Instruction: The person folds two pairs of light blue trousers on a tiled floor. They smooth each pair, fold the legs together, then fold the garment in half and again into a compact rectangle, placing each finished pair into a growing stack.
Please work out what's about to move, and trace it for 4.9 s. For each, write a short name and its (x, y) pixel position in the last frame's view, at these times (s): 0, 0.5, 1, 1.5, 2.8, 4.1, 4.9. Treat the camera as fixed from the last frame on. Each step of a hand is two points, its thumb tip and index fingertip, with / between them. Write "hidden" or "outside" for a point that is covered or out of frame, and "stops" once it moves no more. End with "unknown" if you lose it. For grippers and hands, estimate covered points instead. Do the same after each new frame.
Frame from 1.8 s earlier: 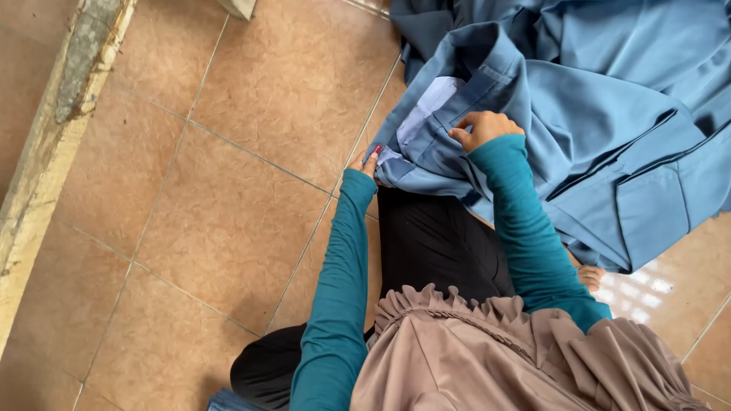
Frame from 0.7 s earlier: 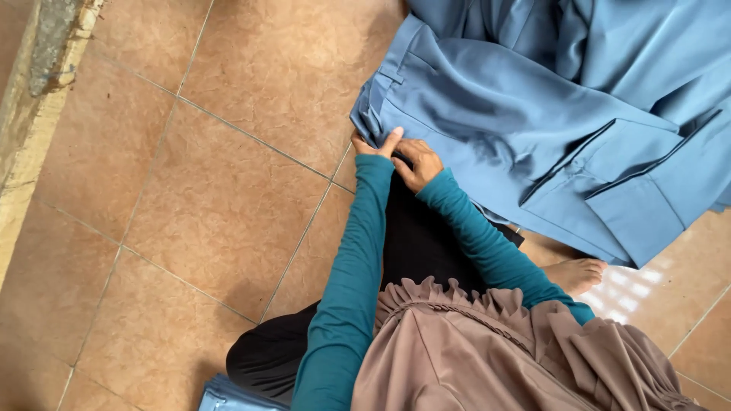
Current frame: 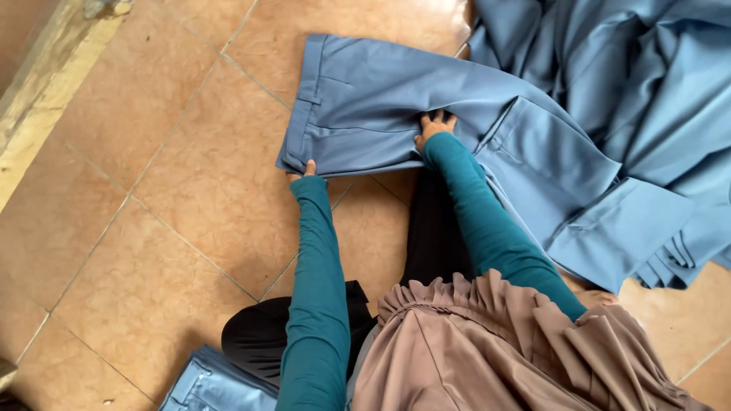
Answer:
light blue trousers: (480, 131) (333, 159) (298, 194) (285, 198) (230, 253) (256, 228) (253, 235)
left hand: (314, 148)/(297, 158) (210, 256)/(207, 274) (205, 280)/(168, 297) (275, 230)/(256, 221) (283, 209)/(290, 212) (335, 243)/(325, 237) (333, 250)/(330, 249)
right hand: (415, 139)/(422, 113) (307, 213)/(291, 198) (319, 222)/(294, 216) (417, 130)/(406, 107) (333, 215)/(333, 194) (418, 140)/(424, 129) (419, 148)/(429, 135)

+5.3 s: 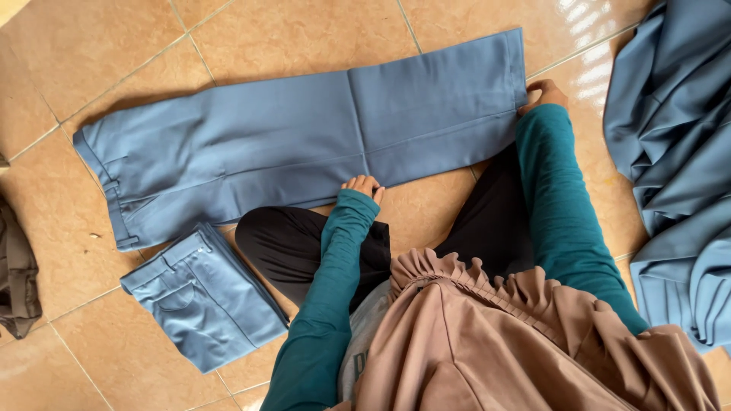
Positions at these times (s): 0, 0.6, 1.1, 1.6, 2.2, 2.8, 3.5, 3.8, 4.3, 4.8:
light blue trousers: (308, 137) (309, 139) (311, 139) (295, 135) (285, 131) (277, 138) (277, 138) (276, 139) (270, 140) (275, 145)
left hand: (382, 190)/(374, 188) (378, 119)/(360, 95) (374, 121)/(358, 96) (350, 106)/(333, 82) (402, 110)/(387, 78) (324, 156)/(300, 147) (336, 89)/(316, 70) (358, 122)/(328, 107) (384, 185)/(356, 165) (400, 186)/(381, 160)
right hand: (517, 113)/(530, 92) (526, 118)/(530, 99) (384, 127)/(384, 96) (386, 116)/(388, 83) (449, 83)/(460, 57) (446, 85)/(458, 58) (450, 83)/(461, 56) (450, 81)/(462, 56) (489, 96)/(511, 82) (543, 102)/(551, 82)

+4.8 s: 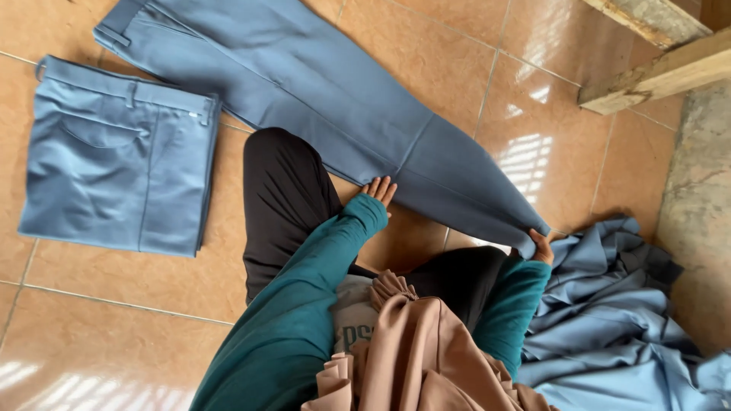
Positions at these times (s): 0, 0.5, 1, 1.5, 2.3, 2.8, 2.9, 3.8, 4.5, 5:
light blue trousers: (337, 103) (368, 131) (330, 111) (326, 110) (352, 121) (356, 114) (352, 114) (345, 108) stops
left hand: (389, 214)/(395, 184) (419, 259)/(429, 233) (406, 246)/(406, 235) (346, 151)/(328, 132) (373, 167)/(377, 140) (394, 168)/(401, 146) stops
right hand: (532, 229)/(540, 222) (574, 221)/(576, 213) (418, 162)/(426, 153) (438, 202)/(451, 193) (459, 207)/(477, 196) (423, 186)/(436, 170) (453, 190)/(469, 183) (468, 151)/(488, 145) (432, 168)/(448, 155) (439, 189)/(457, 181)

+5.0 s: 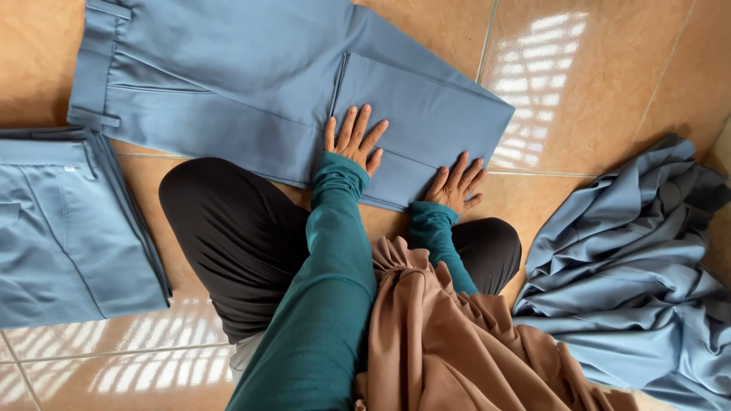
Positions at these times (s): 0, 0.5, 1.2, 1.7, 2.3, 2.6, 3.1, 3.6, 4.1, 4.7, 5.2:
light blue trousers: (297, 89) (318, 86) (362, 111) (369, 114) (343, 96) (370, 111) (378, 108) (366, 92) (403, 109) (397, 122) (396, 122)
left hand: (381, 149)/(388, 122) (383, 153)/(388, 122) (356, 130)/(354, 103) (376, 171)/(374, 142) (362, 198)/(346, 162) (367, 203)/(361, 160) (391, 188)/(383, 176) (395, 199)/(399, 187) (330, 140)/(314, 118) (346, 174)/(344, 140) (359, 154)/(352, 124)
right hand: (442, 168)/(466, 153) (445, 170)/(467, 155) (454, 174)/(476, 158) (464, 177)/(482, 161) (465, 178)/(486, 169) (509, 214)/(515, 195) (463, 167)/(494, 136) (395, 186)/(384, 162) (438, 198)/(434, 171) (420, 196)/(417, 177) (404, 180)/(414, 155)

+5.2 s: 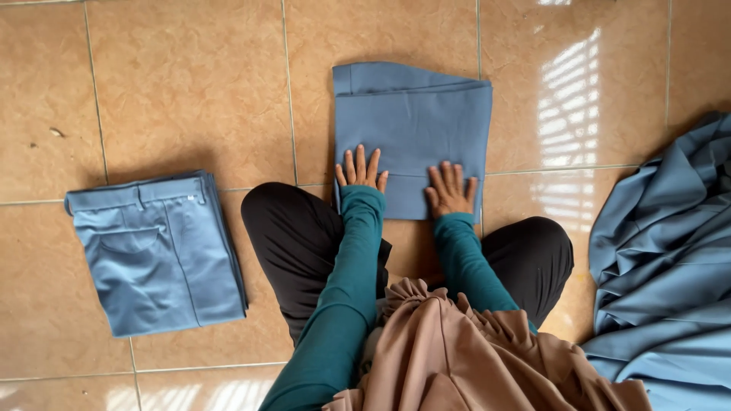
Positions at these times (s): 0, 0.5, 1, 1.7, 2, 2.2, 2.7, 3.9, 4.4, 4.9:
left hand: (386, 173)/(377, 150) (372, 175)/(372, 151) (384, 170)/(376, 147) (378, 173)/(374, 151) (385, 171)/(376, 148) (385, 172)/(375, 150) (384, 172)/(376, 149) (385, 171)/(376, 148) (385, 171)/(375, 149) (358, 163)/(347, 145)
right hand: (427, 190)/(433, 167) (370, 170)/(370, 148) (397, 135)/(402, 110) (373, 163)/(371, 142) (456, 154)/(464, 134) (419, 163)/(430, 141) (463, 168)/(484, 153) (420, 164)/(426, 142) (432, 195)/(447, 174) (433, 195)/(446, 167)

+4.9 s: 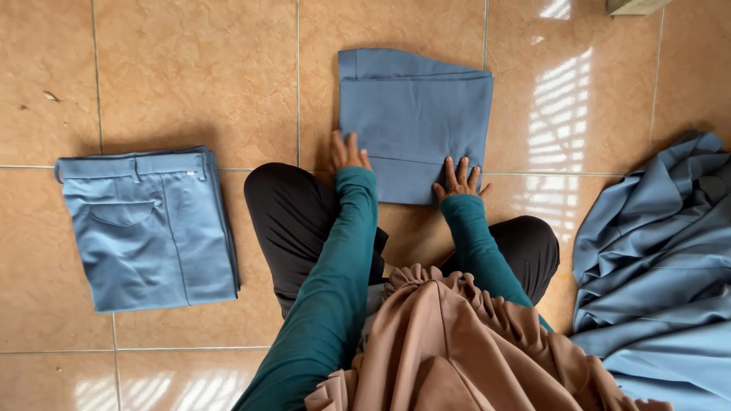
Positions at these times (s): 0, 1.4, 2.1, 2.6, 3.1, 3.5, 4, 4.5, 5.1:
light blue trousers: (412, 128) (413, 137) (419, 151) (419, 156) (423, 148) (419, 146) stops
left hand: (363, 149)/(353, 131) (471, 187)/(448, 137) (359, 184)/(342, 154) (354, 167)/(346, 158) (404, 186)/(404, 159) (393, 175)/(386, 152) (429, 191)/(435, 169) (419, 153)/(418, 126) (418, 173)/(415, 146)
right hand: (435, 185)/(449, 159) (441, 209)/(457, 191) (462, 201)/(484, 187) (469, 179)/(475, 182) (440, 182)/(457, 166) (438, 184)/(455, 167) (438, 184)/(455, 168) (438, 174)/(455, 155) (429, 178)/(446, 155)

